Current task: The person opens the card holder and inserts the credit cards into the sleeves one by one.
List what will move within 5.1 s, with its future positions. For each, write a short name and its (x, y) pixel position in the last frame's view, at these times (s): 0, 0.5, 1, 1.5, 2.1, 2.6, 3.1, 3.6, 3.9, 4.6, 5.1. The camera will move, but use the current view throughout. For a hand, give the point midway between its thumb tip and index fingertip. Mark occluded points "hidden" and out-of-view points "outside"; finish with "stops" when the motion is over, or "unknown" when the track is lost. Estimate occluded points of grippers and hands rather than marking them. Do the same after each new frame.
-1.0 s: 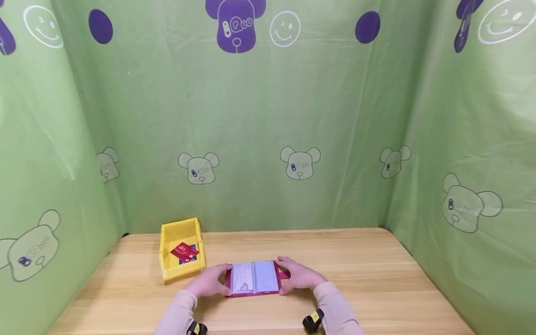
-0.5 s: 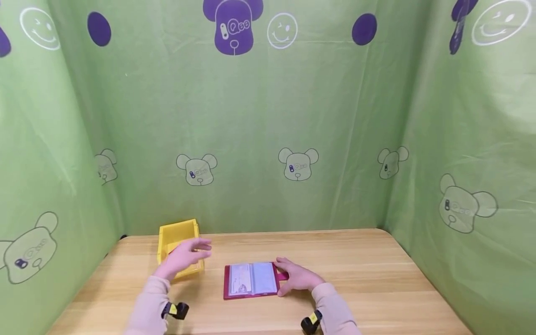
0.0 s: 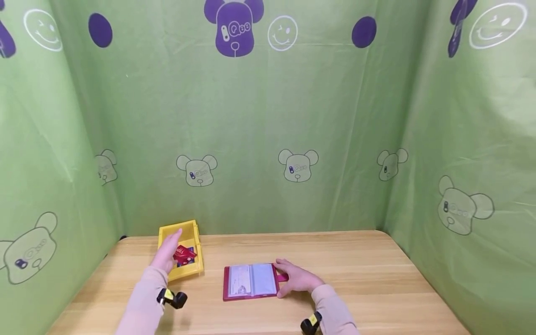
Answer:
red VIP card: (184, 254) (185, 254) (187, 254) (188, 254) (191, 250) (192, 249) (187, 242) (183, 236) (192, 237) (222, 248) (239, 266)
left hand: (192, 229) (195, 232) (195, 236) (194, 235) (203, 242) (200, 245) (194, 239) (188, 236) (195, 237) (226, 245) (245, 260)

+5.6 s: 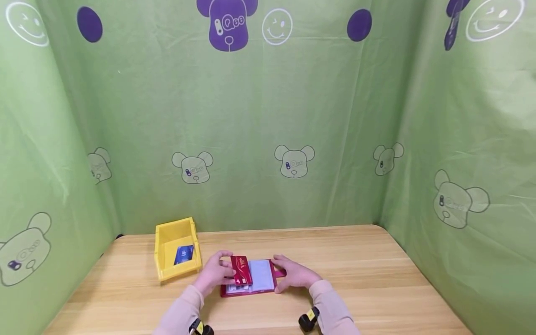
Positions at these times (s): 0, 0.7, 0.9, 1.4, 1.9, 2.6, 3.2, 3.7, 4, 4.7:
red VIP card: (241, 271) (240, 271) (242, 272) (241, 275) (242, 275) (245, 273) (252, 274) (259, 273) stops
left hand: (247, 262) (246, 263) (248, 264) (247, 265) (249, 264) (252, 264) (259, 264) (264, 264) (265, 268) (277, 266)

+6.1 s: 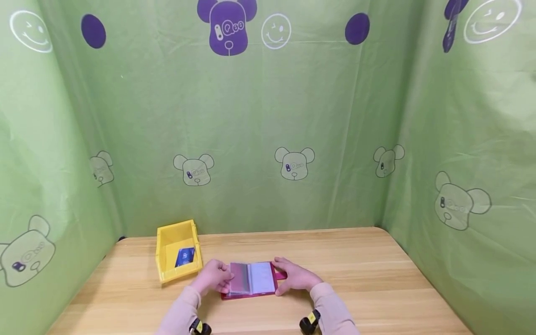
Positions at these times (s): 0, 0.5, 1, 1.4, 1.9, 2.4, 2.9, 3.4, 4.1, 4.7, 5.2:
blue VIP card: (184, 257) (184, 257) (184, 257) (184, 257) (184, 257) (187, 255) (189, 255) (189, 252) (190, 249) (184, 242) (197, 240)
left hand: (247, 275) (243, 279) (239, 270) (219, 247) (202, 241) (199, 240) (195, 241) (196, 243) (198, 243) (190, 237) (202, 236)

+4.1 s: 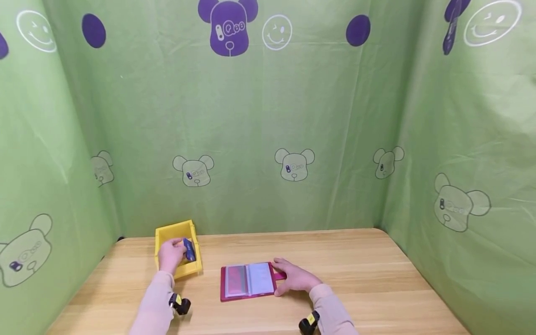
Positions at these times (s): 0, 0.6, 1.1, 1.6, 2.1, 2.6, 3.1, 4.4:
blue VIP card: (189, 250) (184, 243) (197, 241) (217, 250) (237, 263) (249, 272) (251, 273) (256, 276)
left hand: (198, 244) (190, 238) (201, 236) (221, 244) (241, 254) (253, 262) (255, 264) (243, 281)
right hand: (286, 276) (286, 276) (286, 276) (286, 277) (285, 263) (272, 263) (272, 264) (275, 267)

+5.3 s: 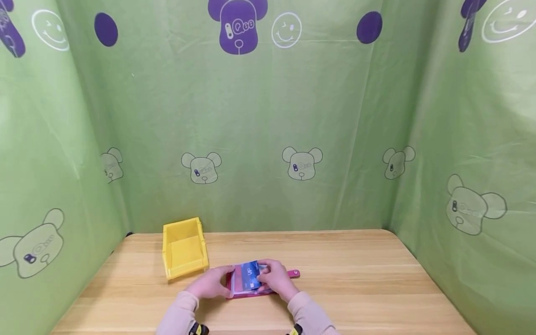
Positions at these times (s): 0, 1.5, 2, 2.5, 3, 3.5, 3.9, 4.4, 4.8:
magenta card holder: (254, 281) (254, 280) (255, 280) (255, 279) (255, 279) (259, 276) (267, 276) stops
right hand: (271, 268) (267, 271) (284, 264) (290, 272) (290, 274) (291, 274) (291, 275) (304, 276) (301, 270)

